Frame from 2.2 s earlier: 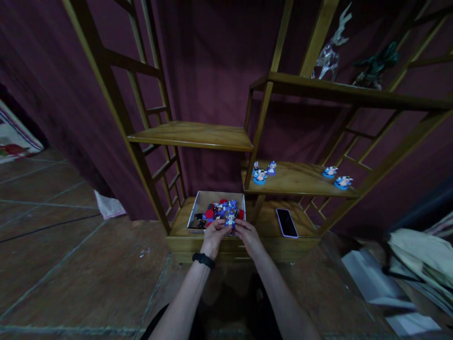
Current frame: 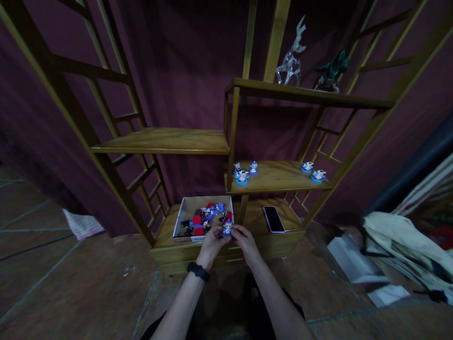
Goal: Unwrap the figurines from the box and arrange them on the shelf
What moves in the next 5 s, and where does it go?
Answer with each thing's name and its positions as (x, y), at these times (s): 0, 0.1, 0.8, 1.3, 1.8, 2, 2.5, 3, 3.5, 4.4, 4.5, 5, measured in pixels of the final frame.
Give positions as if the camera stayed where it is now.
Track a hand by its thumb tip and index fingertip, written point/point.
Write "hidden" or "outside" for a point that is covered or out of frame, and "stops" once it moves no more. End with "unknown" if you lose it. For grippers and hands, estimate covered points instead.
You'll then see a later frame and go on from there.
small purple and white figurine: (227, 228) (227, 229) (237, 236) (235, 239) (230, 254) (229, 257) (234, 250) (234, 249) (237, 247) (236, 248) (235, 248) (232, 246)
left hand: (232, 239)/(225, 231) (232, 240)/(225, 232) (241, 248)/(234, 238) (238, 250)/(233, 240) (230, 268)/(228, 258) (225, 269)/(227, 259) (230, 263)/(233, 250) (230, 263)/(232, 249) (233, 261)/(234, 250) (234, 261)/(236, 247) (236, 260)/(237, 248) (236, 255)/(238, 248)
right hand: (233, 230)/(232, 228) (233, 231)/(232, 229) (243, 239)/(242, 234) (242, 235)/(239, 233) (236, 252)/(232, 249) (234, 255)/(231, 252) (239, 251)/(238, 247) stops

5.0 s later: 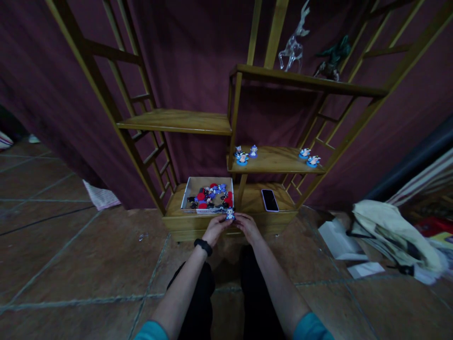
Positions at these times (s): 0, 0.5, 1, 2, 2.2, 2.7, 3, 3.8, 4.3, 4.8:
left hand: (233, 220)/(235, 217) (227, 219)/(228, 215) (225, 216)/(227, 214) (225, 217)/(226, 214) (226, 217)/(226, 214) stops

